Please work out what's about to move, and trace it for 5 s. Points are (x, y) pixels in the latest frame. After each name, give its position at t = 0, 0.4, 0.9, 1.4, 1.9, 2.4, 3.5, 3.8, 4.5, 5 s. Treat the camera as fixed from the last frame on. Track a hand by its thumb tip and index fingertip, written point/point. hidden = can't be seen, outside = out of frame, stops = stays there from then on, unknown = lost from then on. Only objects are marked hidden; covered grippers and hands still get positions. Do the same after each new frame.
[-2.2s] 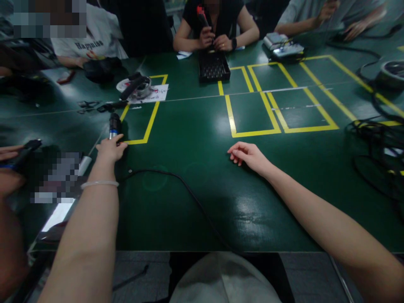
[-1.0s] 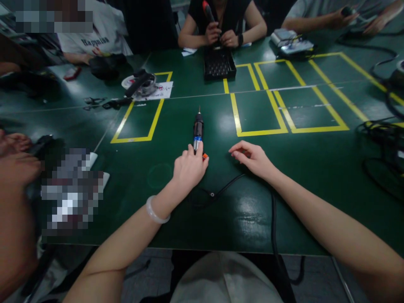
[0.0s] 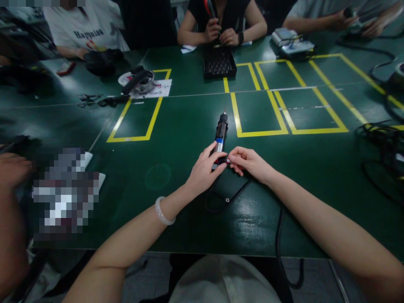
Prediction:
black and blue corded electric screwdriver: (220, 141) (219, 140) (219, 141) (219, 141) (219, 141) (219, 140) (153, 130) (120, 129) (116, 129) (153, 138)
left hand: (225, 165)/(226, 155) (224, 164)/(225, 160) (224, 165)/(225, 161) (228, 170)/(223, 147) (227, 169)/(224, 148) (229, 169)/(226, 151) (161, 148)/(160, 139) (133, 140)/(128, 134) (129, 139)/(121, 135) (163, 150)/(158, 145)
right hand: (227, 157)/(230, 159) (230, 159)/(228, 157) (229, 158)/(228, 158) (228, 163)/(227, 161) (227, 167)/(228, 162) (228, 166)/(226, 160) (239, 152)/(237, 149) (239, 153)/(237, 151) stops

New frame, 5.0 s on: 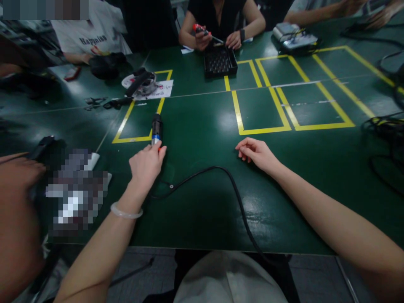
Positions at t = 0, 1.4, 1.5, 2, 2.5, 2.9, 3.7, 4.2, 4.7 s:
black and blue corded electric screwdriver: (156, 137) (222, 140) stops
left hand: (166, 149)/(161, 144) (225, 162)/(225, 158) (224, 162)/(225, 159) (225, 162)/(225, 161) (226, 163)/(225, 162) (229, 167)/(227, 150) (229, 168)/(225, 145) (231, 168)/(227, 147) (224, 164)/(225, 154)
right hand: (239, 149)/(237, 150) (227, 157)/(231, 158) (228, 157)/(231, 158) (230, 154)/(231, 158) (229, 156)/(231, 158) (228, 162)/(229, 161) (230, 167)/(228, 163) (230, 164)/(227, 160) (238, 151)/(238, 149)

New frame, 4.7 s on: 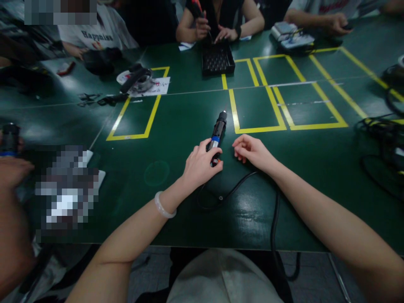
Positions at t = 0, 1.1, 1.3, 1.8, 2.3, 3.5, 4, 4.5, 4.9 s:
black and blue corded electric screwdriver: (216, 139) (122, 127) (122, 127) (123, 128) (160, 135) (216, 138) stops
left hand: (220, 163)/(221, 153) (132, 141)/(128, 132) (133, 140)/(124, 130) (131, 138)/(123, 132) (166, 149)/(157, 140) (219, 162)/(221, 157) (219, 161)/(221, 161) (221, 165)/(220, 153) (222, 167)/(217, 146)
right hand: (233, 150)/(233, 147) (232, 147)/(234, 154) (232, 148)/(234, 154) (232, 149)/(233, 154) (231, 148)/(233, 154) (223, 154)/(227, 158) (223, 156)/(227, 159) (223, 156)/(225, 157) (222, 161)/(225, 157)

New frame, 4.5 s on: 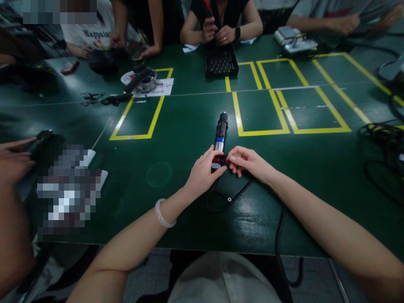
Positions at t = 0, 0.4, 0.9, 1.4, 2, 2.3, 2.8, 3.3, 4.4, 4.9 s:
black and blue corded electric screwdriver: (220, 140) (220, 140) (220, 140) (220, 140) (204, 139) (169, 134) (123, 127) (119, 127) (215, 140) (221, 141)
left hand: (225, 167)/(223, 155) (226, 170)/(221, 148) (226, 170)/(221, 148) (232, 164)/(227, 146) (208, 162)/(209, 153) (174, 153)/(175, 145) (135, 138)/(132, 132) (133, 140)/(117, 130) (222, 162)/(220, 149) (225, 167)/(225, 154)
right hand: (228, 159)/(228, 160) (226, 164)/(229, 159) (227, 164)/(228, 161) (234, 166)/(226, 157) (238, 156)/(235, 151) (237, 156)/(234, 154) (235, 157)/(233, 157) (235, 157)/(232, 158) (224, 166)/(222, 158) (227, 158)/(229, 160)

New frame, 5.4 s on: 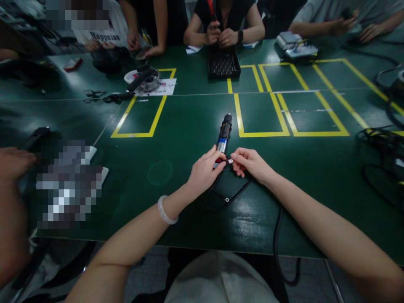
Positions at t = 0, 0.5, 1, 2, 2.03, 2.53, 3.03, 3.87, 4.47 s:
black and blue corded electric screwdriver: (223, 141) (222, 140) (222, 141) (222, 140) (222, 140) (223, 141) (196, 137) (156, 129) (129, 124)
left hand: (224, 162)/(226, 162) (226, 169)/(225, 150) (225, 169)/(224, 150) (230, 169)/(227, 152) (230, 169)/(227, 152) (229, 165)/(229, 155) (199, 160)/(199, 150) unknown
right hand: (229, 155)/(234, 162) (229, 162)/(230, 161) (227, 166)/(230, 161) (230, 165)/(229, 162) (230, 165)/(229, 162) (231, 158)/(231, 159) (238, 151)/(237, 152) (236, 154)/(236, 155) (235, 154)/(235, 156)

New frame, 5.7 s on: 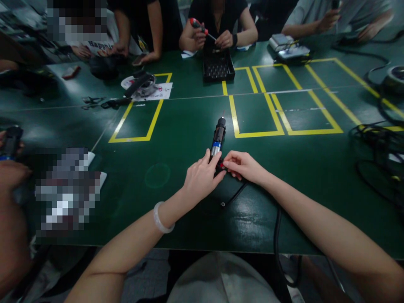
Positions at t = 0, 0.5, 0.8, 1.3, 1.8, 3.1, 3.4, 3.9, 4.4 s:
black and blue corded electric screwdriver: (217, 145) (218, 144) (217, 144) (217, 145) (218, 145) (157, 132) (129, 128) (120, 125) (137, 129)
left hand: (223, 171)/(220, 153) (221, 168)/(222, 166) (223, 172)/(219, 153) (223, 173)/(219, 153) (224, 173)/(221, 153) (162, 150)/(162, 142) (137, 142)/(134, 135) (136, 136)/(116, 128) (146, 139)/(138, 135)
right hand: (223, 164)/(225, 166) (223, 160)/(229, 165) (224, 166)/(225, 164) (222, 169)/(225, 165) (222, 168)/(226, 166) (231, 156)/(230, 154) stops

